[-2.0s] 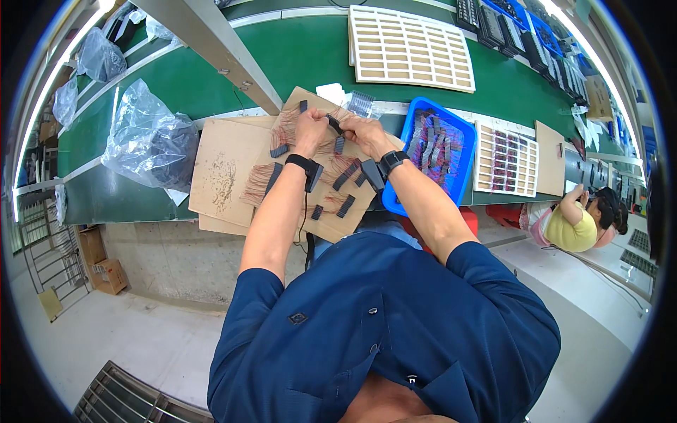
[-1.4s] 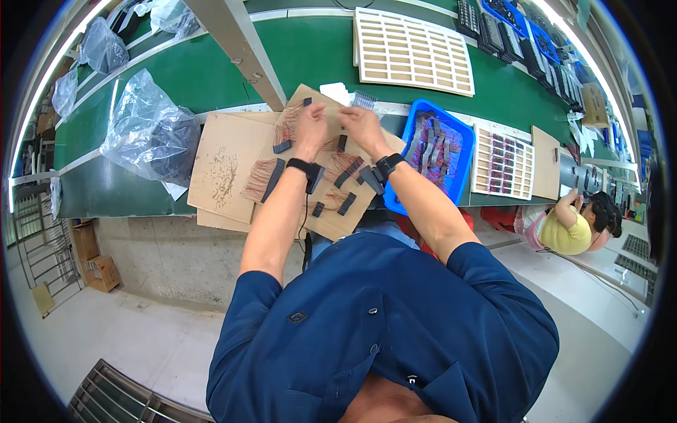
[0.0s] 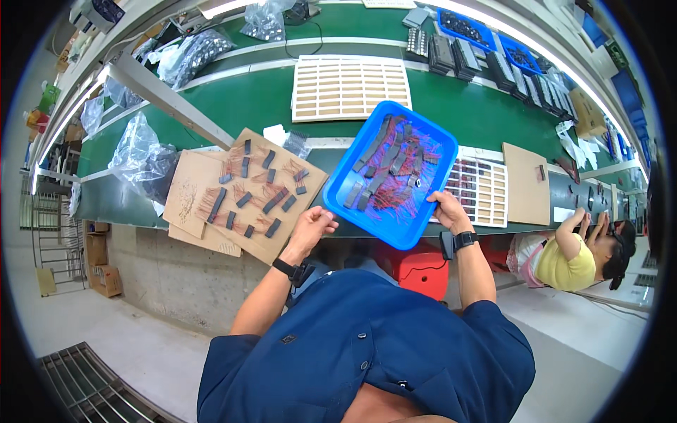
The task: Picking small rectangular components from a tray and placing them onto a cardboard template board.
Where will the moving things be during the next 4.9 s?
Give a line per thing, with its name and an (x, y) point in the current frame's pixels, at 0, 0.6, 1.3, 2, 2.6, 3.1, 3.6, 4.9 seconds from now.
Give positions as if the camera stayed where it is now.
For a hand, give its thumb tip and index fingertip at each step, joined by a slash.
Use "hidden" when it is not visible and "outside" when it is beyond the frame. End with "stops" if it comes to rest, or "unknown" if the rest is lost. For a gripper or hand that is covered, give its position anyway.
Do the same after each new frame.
blue plastic tray of wired components: (391, 172) (350, 76) (346, 83) stops
cardboard board with component strips: (260, 196) (260, 196) (262, 196) (302, 194) (342, 187) (335, 183) stops
left hand: (329, 214)/(332, 218) (230, 252)/(231, 253) (208, 180)/(206, 187) (234, 184)/(241, 197) (287, 181)/(289, 193) (307, 246)/(305, 254) (324, 273)/(325, 265) (378, 265)/(362, 260)
right hand: (426, 195)/(425, 193) (353, 95)/(355, 99) (319, 204)/(315, 208) (357, 194)/(357, 190) (395, 175)/(396, 176) (400, 268)/(399, 265) (395, 266)/(397, 266) (436, 258)/(438, 252)

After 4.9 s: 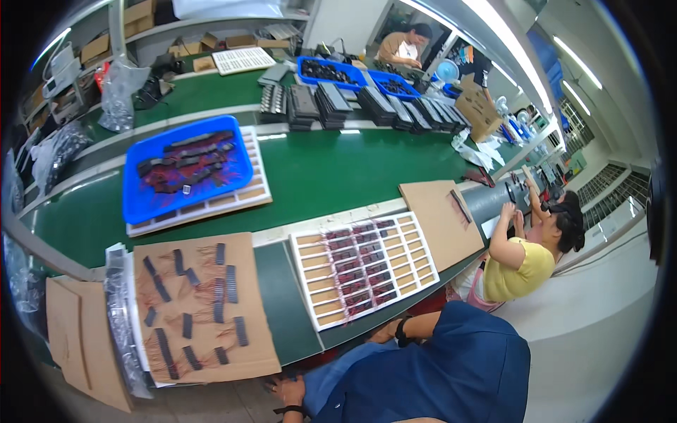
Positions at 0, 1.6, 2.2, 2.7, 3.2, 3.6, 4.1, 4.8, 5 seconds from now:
left hand: (304, 376)/(284, 375) (300, 321)/(292, 315) (353, 367)/(341, 372) outside outside outside (308, 400)/(305, 396) (340, 399)/(330, 403) (387, 330)/(374, 309)
right hand: (369, 343)/(367, 334) (399, 317)/(393, 310) (354, 334)/(348, 319) (358, 325)/(350, 308) (383, 333)/(370, 319) (393, 323)/(391, 323) (412, 273)/(412, 273) (457, 324)/(447, 328) (416, 266)/(409, 259)

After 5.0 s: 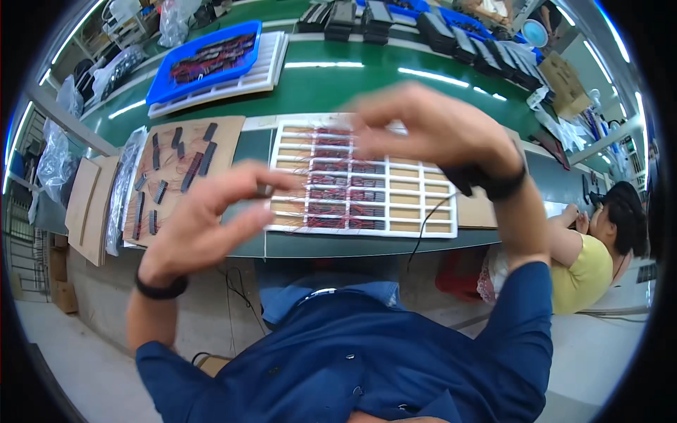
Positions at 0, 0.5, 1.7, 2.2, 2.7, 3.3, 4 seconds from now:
black component strip with red wires: (198, 202) (198, 202) (198, 202) (200, 201) (206, 192) (346, 182) (381, 184)
left hand: (279, 228)/(291, 198) (395, 213)/(383, 197) (215, 166)/(228, 181) (205, 216)/(196, 218) (203, 209)/(196, 205) (341, 189)/(325, 169) (378, 187)/(354, 168)
right hand: (380, 157)/(380, 150) (392, 40)/(377, 30) (263, 248)/(259, 222) (208, 185)/(214, 182) (215, 189)/(219, 177) (353, 189)/(354, 174) (389, 187)/(386, 176)

